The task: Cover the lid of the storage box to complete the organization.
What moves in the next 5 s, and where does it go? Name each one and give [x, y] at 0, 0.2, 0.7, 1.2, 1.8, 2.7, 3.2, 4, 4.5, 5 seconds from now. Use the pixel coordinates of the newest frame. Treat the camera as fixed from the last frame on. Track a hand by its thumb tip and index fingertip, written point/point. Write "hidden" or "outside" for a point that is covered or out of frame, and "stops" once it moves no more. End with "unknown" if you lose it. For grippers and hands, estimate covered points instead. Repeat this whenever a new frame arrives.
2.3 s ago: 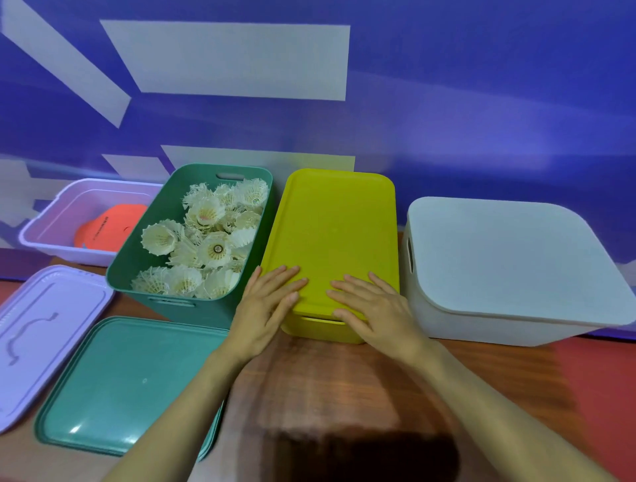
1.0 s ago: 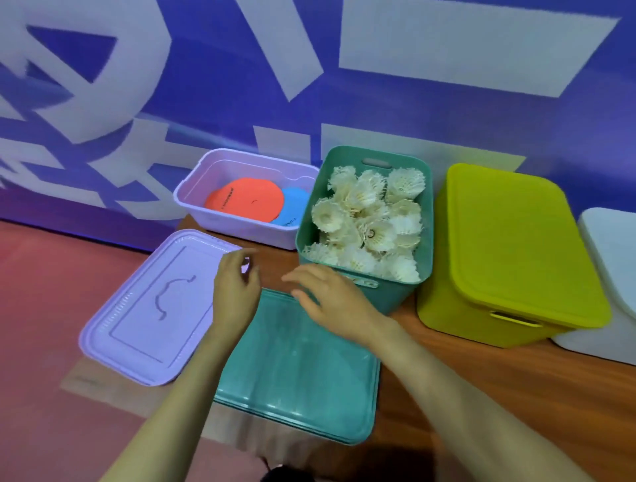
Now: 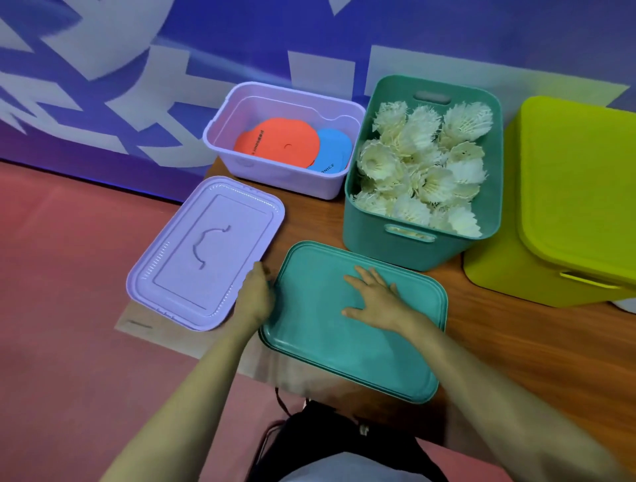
teal green box lid: [353, 321] [354, 322] [369, 305] [398, 234] [433, 151] [431, 158] [425, 160] [431, 164] [430, 162] [441, 161]
left hand: [264, 288]/[267, 277] [269, 279]/[269, 268] [274, 231]/[275, 226] [295, 199]/[280, 194] [354, 134]/[355, 119] [387, 142]/[375, 124] [374, 147]/[381, 120] [380, 147]/[372, 120] [422, 163]/[407, 144] [301, 133]/[304, 117]
right hand: [342, 310]/[344, 274] [317, 320]/[314, 286] [334, 317]/[324, 273] [400, 213]/[393, 185] [512, 119]/[521, 101] [490, 130]/[501, 123] [464, 136]/[484, 119] [462, 142]/[481, 125] [446, 156]/[453, 134] [349, 127]/[347, 104]

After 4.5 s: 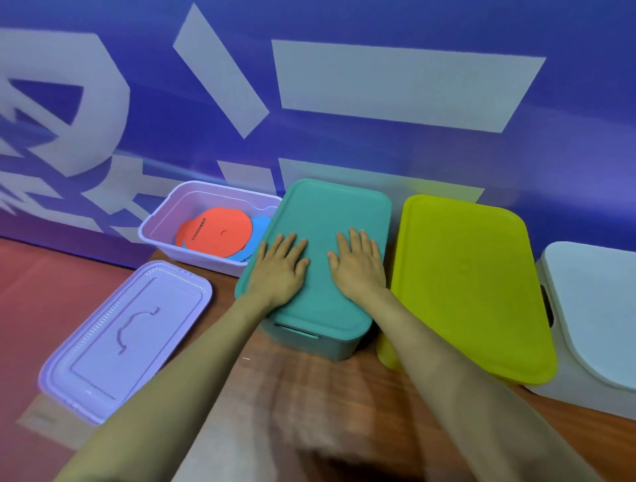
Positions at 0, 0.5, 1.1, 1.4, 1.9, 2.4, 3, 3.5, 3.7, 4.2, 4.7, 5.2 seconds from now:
lavender lid with handle: [129, 336] [129, 336] [136, 339] [133, 336] [87, 331] [46, 289] [78, 208] [154, 191] [175, 198] [193, 210] [211, 220] [211, 220]
left hand: [307, 257]/[302, 238] [202, 234]/[207, 220] [103, 315]/[114, 302] [89, 307]/[96, 298] [61, 305]/[69, 284] [31, 275]/[27, 261] [73, 202]/[65, 186] [132, 210]/[138, 211] [143, 217]/[143, 220] [164, 235]/[163, 239] [158, 221]/[151, 217] [161, 224]/[151, 221]
right hand: [331, 250]/[341, 229] [232, 232]/[233, 213] [168, 317]/[186, 300] [171, 326]/[188, 310] [119, 273]/[122, 284] [55, 233]/[79, 231] [118, 189]/[106, 169] [167, 136]/[156, 117] [193, 168]/[216, 153] [211, 170]/[226, 162] [219, 182]/[224, 184] [242, 224]/[270, 215]

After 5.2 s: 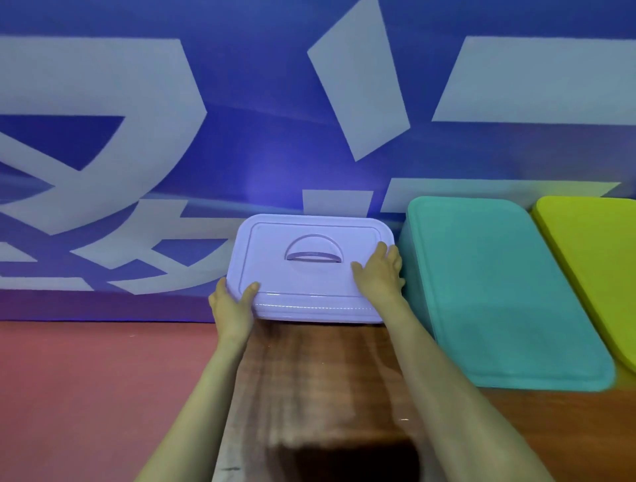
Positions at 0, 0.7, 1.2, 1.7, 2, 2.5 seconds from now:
lavender lid with handle: [312, 264] [303, 278] stops
left hand: [256, 283]/[230, 279] [243, 295]/[218, 289] [241, 300]/[217, 295] [244, 294]/[227, 281] [266, 268]/[253, 246] [274, 262]/[255, 249]
right hand: [356, 262]/[381, 245] [337, 279]/[376, 256] [348, 276]/[377, 257] [347, 275]/[373, 254] [328, 261]/[328, 246] [315, 252]/[340, 237]

